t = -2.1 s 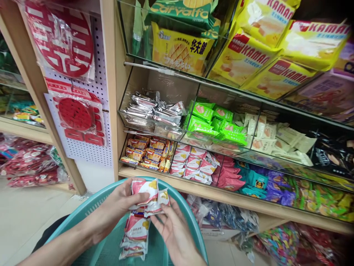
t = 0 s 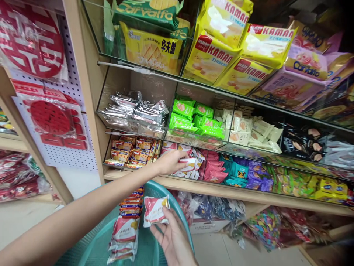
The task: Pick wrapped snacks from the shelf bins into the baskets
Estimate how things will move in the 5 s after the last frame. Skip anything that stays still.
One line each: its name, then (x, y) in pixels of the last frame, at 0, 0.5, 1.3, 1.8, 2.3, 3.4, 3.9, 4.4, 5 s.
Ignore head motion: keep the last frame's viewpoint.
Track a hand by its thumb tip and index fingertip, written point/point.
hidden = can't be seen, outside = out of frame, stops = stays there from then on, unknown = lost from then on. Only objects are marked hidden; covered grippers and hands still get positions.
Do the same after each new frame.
red and white snack packet: (156, 210) (156, 219) (144, 212) (127, 230) (123, 234) (129, 227) (128, 224) (127, 224) (126, 222)
red and white snack packets: (156, 211) (156, 214) (144, 205) (128, 222) (123, 227) (130, 220) (130, 218) (129, 215) (128, 214)
red and white snack packet: (186, 165) (156, 205) (145, 200) (128, 219) (124, 224) (132, 217) (130, 215) (131, 213) (128, 212)
left hand: (186, 165)/(188, 163) (159, 201)/(159, 195) (142, 222)/(150, 187) (122, 233)/(138, 204) (118, 239)/(137, 208) (119, 229)/(138, 204) (122, 226)/(135, 203) (123, 227)/(135, 202) (123, 223)/(131, 199)
right hand: (166, 207)/(165, 207) (167, 206)/(160, 203) (158, 196)/(147, 195) (141, 217)/(135, 215) (136, 220)/(132, 223) (138, 216)/(137, 216) (133, 224)/(132, 220) (131, 224)/(136, 207) (132, 224)/(137, 203)

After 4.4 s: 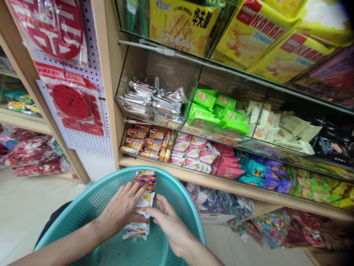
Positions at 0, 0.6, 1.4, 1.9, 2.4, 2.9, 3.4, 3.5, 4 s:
left hand: (137, 209)/(149, 188) (138, 205)/(145, 185) (132, 215)/(132, 198) (129, 220)/(129, 208) (131, 223)/(127, 212) (130, 221)/(129, 209) (134, 190)/(123, 192) (150, 192)/(144, 191) (201, 172)/(203, 157)
right hand: (148, 208)/(150, 193) (147, 208)/(151, 189) (145, 223)/(153, 202) (148, 216)/(146, 202) (144, 228)/(150, 205) (143, 228)/(151, 203) (211, 153)/(207, 156) (215, 149)/(211, 153) (213, 146)/(212, 148)

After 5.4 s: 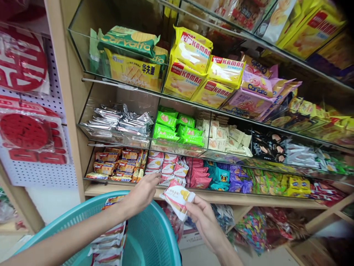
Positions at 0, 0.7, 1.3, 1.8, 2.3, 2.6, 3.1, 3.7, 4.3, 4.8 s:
red and white snack packet: (178, 199) (115, 236) (118, 244) (117, 243) (122, 241) (124, 248) (116, 215) (111, 195) (102, 246) (107, 223)
red and white snack packet: hidden (177, 167) (179, 167) (178, 167) (159, 211) (142, 257) (123, 214) (113, 194) (104, 245) (110, 222)
left hand: (158, 185)/(166, 181) (122, 221)/(124, 227) (126, 229)/(128, 233) (126, 227)/(130, 232) (122, 216)/(132, 220) (131, 213)/(145, 226) (127, 205)/(129, 200) (121, 193)/(120, 187) (99, 233)/(115, 218) (99, 220)/(111, 206)
right hand: (184, 202)/(178, 194) (177, 158)/(177, 157) (180, 157)/(180, 159) (180, 159)/(183, 163) (170, 197)/(176, 202) (148, 230)/(157, 227) (131, 195)/(138, 183) (110, 207)/(122, 172) outside/(100, 215) (112, 242)/(107, 197)

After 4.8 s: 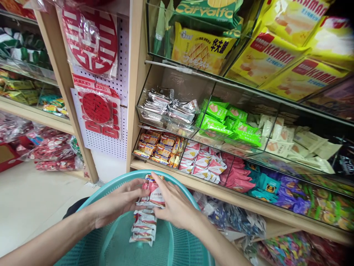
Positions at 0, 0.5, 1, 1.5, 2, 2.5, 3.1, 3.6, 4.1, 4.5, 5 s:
red and white snack packet: (156, 194) (151, 190) (151, 190) (153, 187) stops
red and white snack packet: hidden hidden hidden hidden hidden (201, 151) (200, 152) (200, 177) (201, 188) (207, 168) (191, 156)
left hand: (151, 190)/(155, 181) (141, 195)/(142, 190) (144, 190)/(146, 188) (148, 196)/(149, 186) (143, 191)/(143, 184) (139, 194)/(141, 189) (138, 192)/(140, 188) (192, 183)/(201, 171) (201, 189)/(204, 184) (192, 168)/(189, 159) unknown
right hand: (157, 210)/(153, 172) (152, 207)/(149, 173) (146, 211)/(151, 171) (151, 202)/(158, 170) (204, 149)/(201, 147) (202, 146)/(200, 148) (210, 156)/(207, 157) (209, 180)/(208, 184) (205, 193)/(210, 177) (205, 175)/(206, 168) (194, 157)/(192, 152)

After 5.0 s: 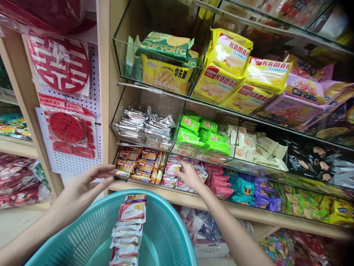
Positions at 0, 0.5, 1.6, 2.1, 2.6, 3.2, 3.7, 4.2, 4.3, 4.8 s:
silver foil snack packets: (160, 123) (160, 123) (160, 123) (160, 123) (159, 123) (158, 123) (160, 120) (159, 107) (153, 111) (134, 195)
right hand: (176, 171)/(175, 165) (177, 171)/(178, 163) (173, 178)/(177, 170) unknown

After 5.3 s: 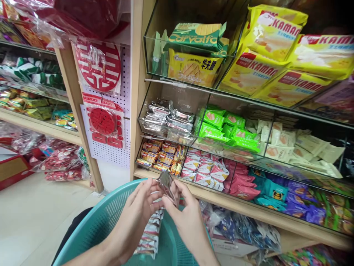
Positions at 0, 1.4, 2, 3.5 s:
silver foil snack packets: (168, 188) (151, 209) outside hidden
left hand: (155, 180)/(163, 181) (146, 191)/(161, 192) outside (161, 143)/(165, 141)
right hand: (167, 198)/(171, 180) (152, 226)/(156, 194) outside/(147, 253) unknown

